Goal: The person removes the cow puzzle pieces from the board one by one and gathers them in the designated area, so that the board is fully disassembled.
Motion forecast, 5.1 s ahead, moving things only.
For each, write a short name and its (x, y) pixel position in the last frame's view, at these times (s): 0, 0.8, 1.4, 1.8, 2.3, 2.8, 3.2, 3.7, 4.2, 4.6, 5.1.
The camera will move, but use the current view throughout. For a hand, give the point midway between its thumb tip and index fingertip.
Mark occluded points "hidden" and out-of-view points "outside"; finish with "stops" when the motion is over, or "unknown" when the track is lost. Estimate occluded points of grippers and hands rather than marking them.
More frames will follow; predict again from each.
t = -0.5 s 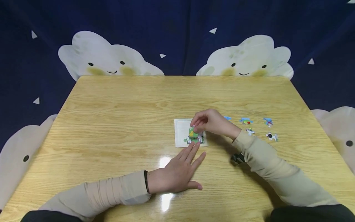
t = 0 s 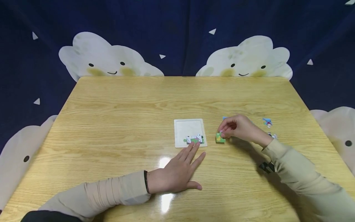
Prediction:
green and yellow puzzle piece: (220, 138) (234, 148) stops
puzzle piece with cow front legs on grass: (190, 140) (190, 140) (190, 140) (190, 140) (190, 140) (190, 140) (190, 141) (200, 137) (234, 139) (251, 146) (254, 147)
right hand: (221, 134) (235, 144) (229, 139) (214, 133) (192, 134) (190, 136) (191, 139) (202, 135) (237, 137) (252, 145) (255, 145)

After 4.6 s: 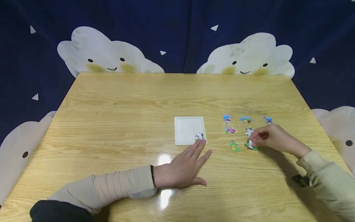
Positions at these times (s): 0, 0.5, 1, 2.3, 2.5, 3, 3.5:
puzzle piece with cow hind legs and udder: (200, 136) (200, 136) (200, 136) (199, 137) (200, 137) (204, 134) (258, 133)
right hand: (252, 144) (255, 144) (250, 139) (201, 132) (199, 134) (205, 134) (257, 134)

